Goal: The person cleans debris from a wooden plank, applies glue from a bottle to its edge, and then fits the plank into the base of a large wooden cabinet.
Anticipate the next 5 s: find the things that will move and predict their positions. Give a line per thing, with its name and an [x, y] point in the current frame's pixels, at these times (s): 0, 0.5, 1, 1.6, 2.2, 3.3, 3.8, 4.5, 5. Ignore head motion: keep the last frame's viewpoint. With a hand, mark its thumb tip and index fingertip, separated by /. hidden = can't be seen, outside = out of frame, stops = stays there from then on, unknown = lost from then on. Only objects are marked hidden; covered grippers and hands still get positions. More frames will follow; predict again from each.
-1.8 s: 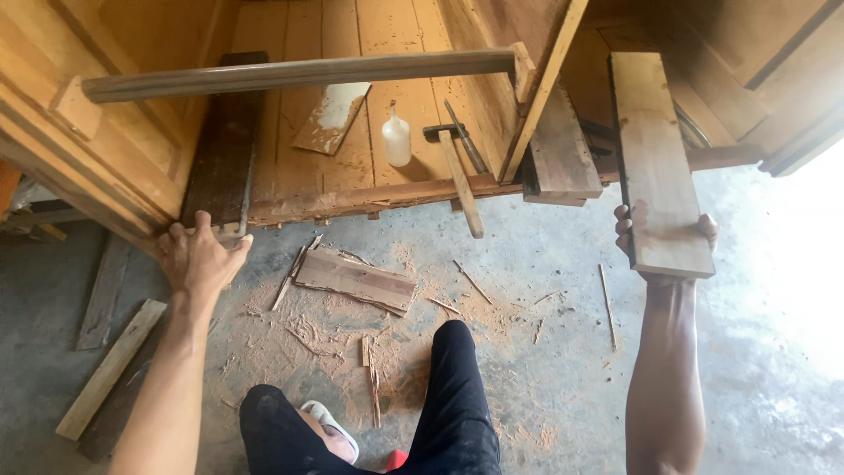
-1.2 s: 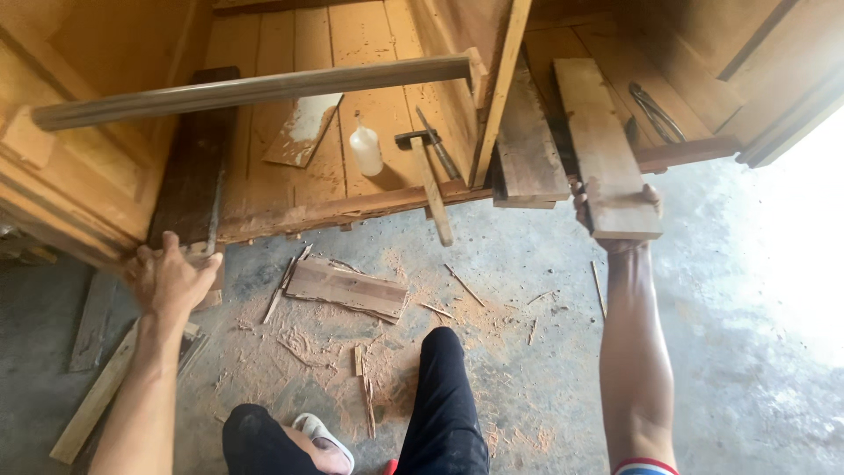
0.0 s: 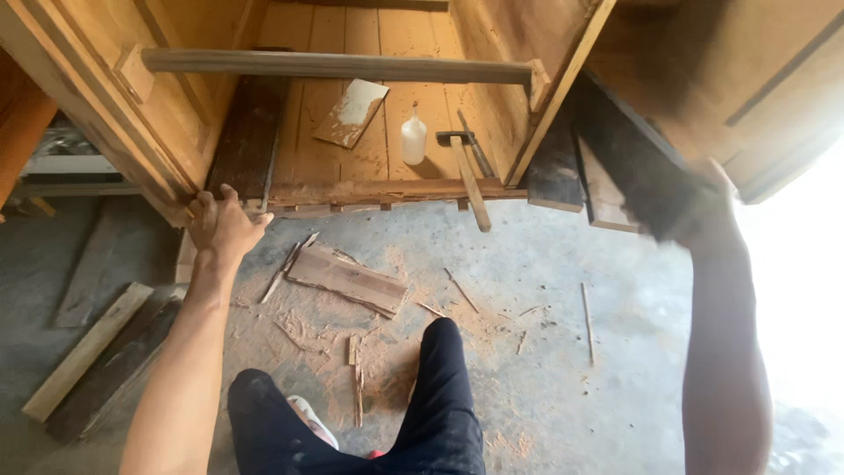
weathered gray-brown plank with a dark face: [640, 156] [691, 329] [338, 290] [198, 307] [261, 319] [289, 254] [311, 305] [305, 307] [312, 302]
left hand: [273, 222]/[224, 190] [338, 245]/[325, 211] [277, 348]/[294, 308] [228, 333]/[207, 329] [249, 297]/[260, 290] [294, 390]/[293, 375] [287, 438]/[293, 419] [286, 446]/[287, 419] [307, 419]/[312, 402]
right hand: [671, 176]/[645, 181] [580, 440]/[552, 427] [433, 441]/[434, 441] [400, 255]/[351, 263] [321, 298]/[269, 288] [332, 291]/[321, 260] [353, 158]/[345, 153] [322, 146]/[328, 147] [320, 186]/[330, 193]

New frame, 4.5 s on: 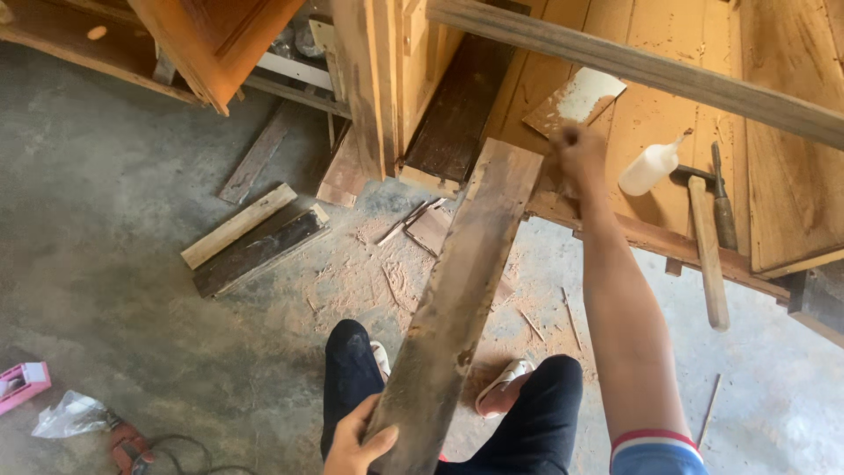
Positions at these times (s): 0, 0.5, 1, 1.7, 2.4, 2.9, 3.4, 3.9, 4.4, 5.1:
weathered gray-brown plank with a dark face: [456, 303] [470, 305] [466, 298] [467, 304] [469, 304] [470, 302] [472, 303] [474, 303] [477, 303] [465, 304]
left hand: [398, 434]/[403, 403] [429, 425]/[430, 400] [422, 432]/[421, 398] [422, 430]/[413, 389] [425, 434]/[426, 402] [425, 435]/[427, 402] [428, 437]/[429, 400] [430, 437]/[434, 409] [431, 438]/[434, 405] [420, 429]/[416, 399]
right hand: [541, 136]/[547, 139] [525, 184]/[534, 196] [517, 187]/[516, 182] [532, 210]/[517, 187] [544, 214]/[517, 189] [550, 213]/[524, 191] [538, 210]/[521, 190] [535, 207]/[522, 188] [522, 200]/[520, 189] [573, 174]/[582, 156]

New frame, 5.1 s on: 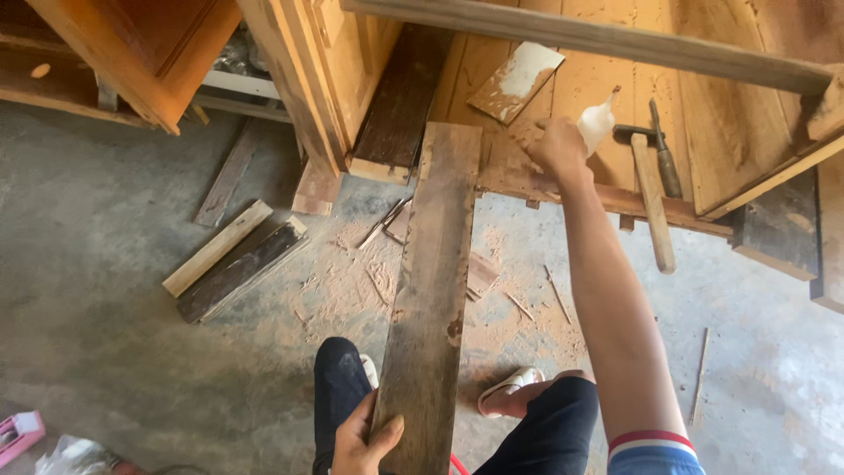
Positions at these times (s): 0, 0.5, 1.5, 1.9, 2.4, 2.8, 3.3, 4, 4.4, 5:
right hand: [520, 150]/[527, 132] [506, 140]/[512, 131] [471, 167]/[472, 168] [472, 179]/[465, 169] [499, 188]/[461, 181] [513, 189]/[467, 166] [514, 196]/[471, 160] [509, 191]/[460, 175] [509, 190]/[460, 165] [527, 171]/[512, 135]

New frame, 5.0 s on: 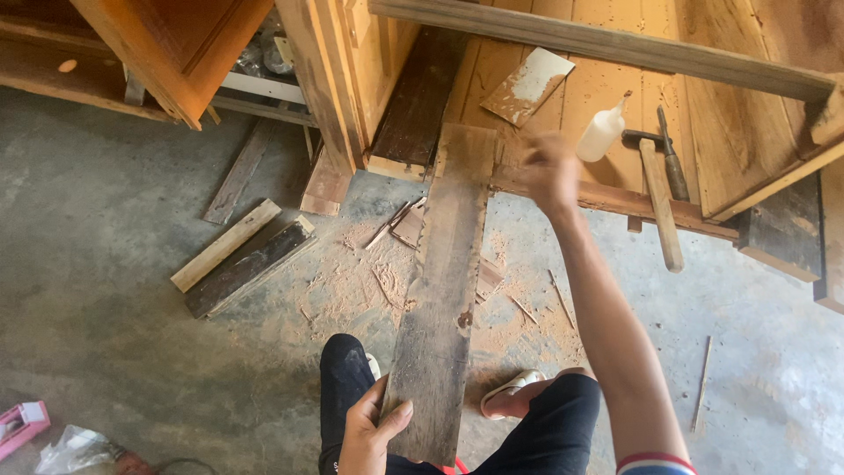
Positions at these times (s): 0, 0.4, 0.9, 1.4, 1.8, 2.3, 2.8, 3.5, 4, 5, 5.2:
white plastic glue bottle: [601, 133] [602, 131] [554, 172] [539, 196] [538, 193] [539, 190] [539, 187] [535, 160] [600, 133] [592, 138] [592, 138]
right hand: [537, 170]/[524, 134] [563, 133]/[637, 119] [545, 183]/[559, 160] [539, 198]/[546, 195] [539, 188]/[542, 190] [541, 183]/[540, 189] [541, 180]/[538, 187] [534, 171]/[531, 157] [571, 143]/[613, 133] [514, 130]/[519, 136] [475, 143]/[474, 143]

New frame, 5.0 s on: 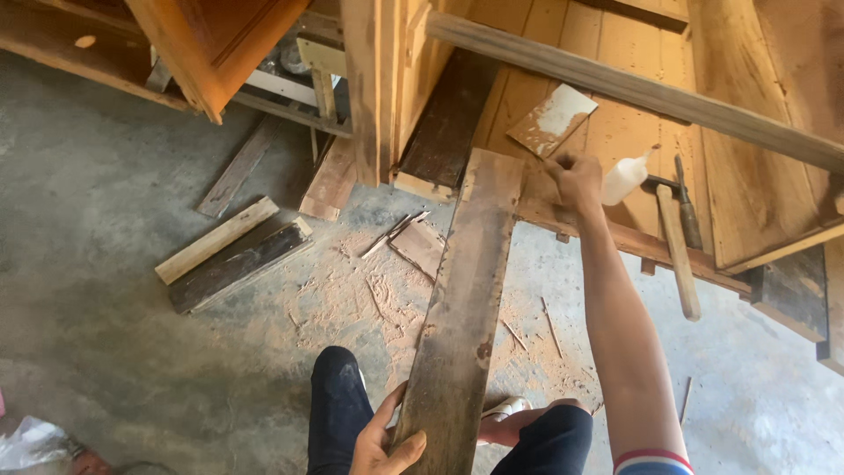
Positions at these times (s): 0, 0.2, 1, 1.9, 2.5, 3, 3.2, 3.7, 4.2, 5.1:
weathered gray-brown plank with a dark face: [466, 307] [473, 309] [477, 315] stops
white plastic glue bottle: [624, 179] [624, 179] [624, 179] [624, 179] [624, 179] [624, 179] [624, 179] [628, 175] [567, 208] [531, 214]
left hand: [422, 434]/[412, 389] [426, 434]/[414, 392] [433, 439]/[426, 391] [431, 440]/[424, 392] [432, 443]/[426, 395] [430, 440]/[423, 396] [433, 443]/[427, 397] [433, 441]/[426, 398] [437, 441]/[429, 398] [441, 444]/[432, 397]
right hand: [541, 162]/[546, 169] [505, 171]/[504, 170] [479, 190]/[479, 189] [524, 220]/[475, 196] [518, 213]/[483, 189] [532, 215]/[488, 197] [543, 187]/[531, 169] [597, 176]/[646, 172] [569, 214]/[568, 198] [526, 208]/[527, 215]

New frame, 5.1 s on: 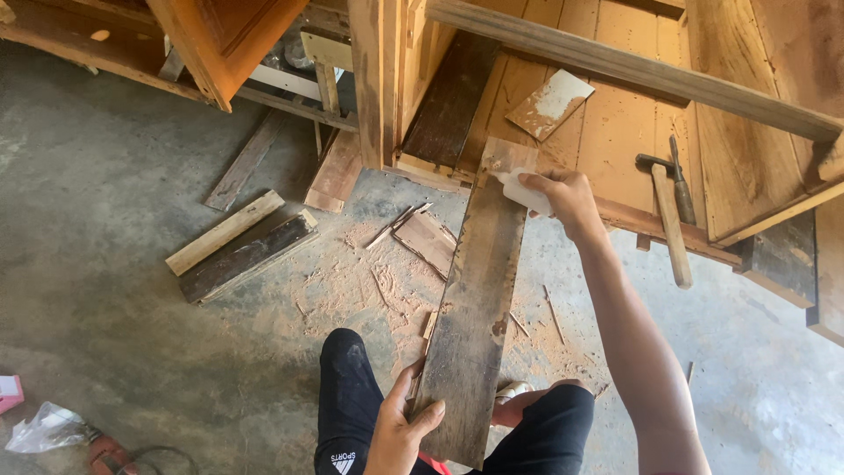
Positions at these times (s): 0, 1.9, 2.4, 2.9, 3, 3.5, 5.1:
white plastic glue bottle: [527, 190] [633, 170] stops
right hand: [523, 185]/[525, 193] [604, 171]/[671, 170] [541, 307]/[502, 305] [517, 348]/[453, 338] [516, 349]/[464, 336] [512, 359]/[444, 343] [472, 382]/[434, 357]

